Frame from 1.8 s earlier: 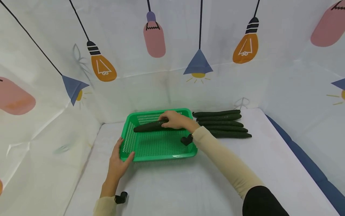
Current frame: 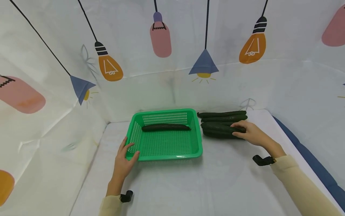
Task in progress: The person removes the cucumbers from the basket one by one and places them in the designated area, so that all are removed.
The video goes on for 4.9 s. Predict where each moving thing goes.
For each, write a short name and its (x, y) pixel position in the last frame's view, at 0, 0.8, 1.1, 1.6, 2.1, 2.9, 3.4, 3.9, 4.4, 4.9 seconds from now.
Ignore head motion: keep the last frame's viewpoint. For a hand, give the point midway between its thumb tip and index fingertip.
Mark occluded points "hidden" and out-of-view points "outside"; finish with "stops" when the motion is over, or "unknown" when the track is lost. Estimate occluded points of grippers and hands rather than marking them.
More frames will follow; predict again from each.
dark green cucumber: (229, 129) (233, 141) (233, 141) (233, 141) (233, 142) stops
right hand: (234, 131) (234, 142) (234, 142) (234, 143) (234, 143) (224, 131) (208, 124) (186, 118) (168, 119) (167, 124)

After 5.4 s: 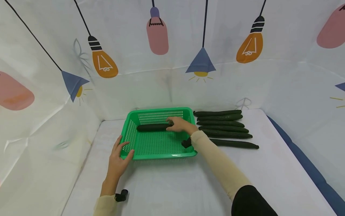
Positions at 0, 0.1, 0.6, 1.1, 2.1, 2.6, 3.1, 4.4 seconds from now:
dark green cucumber: (162, 127) (161, 129) (161, 133) (161, 137) (161, 138) (161, 137) (161, 132) (183, 125)
right hand: (166, 126) (166, 126) (165, 131) (162, 138) (158, 138) (157, 138) (158, 132) (186, 126)

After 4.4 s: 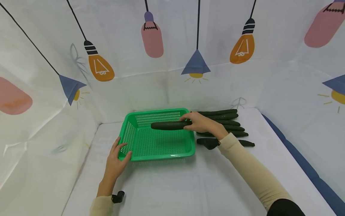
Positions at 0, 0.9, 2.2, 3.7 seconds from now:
dark green cucumber: (180, 125) (210, 126) (228, 148) (228, 144)
right hand: (182, 126) (214, 127) (229, 150) (232, 145)

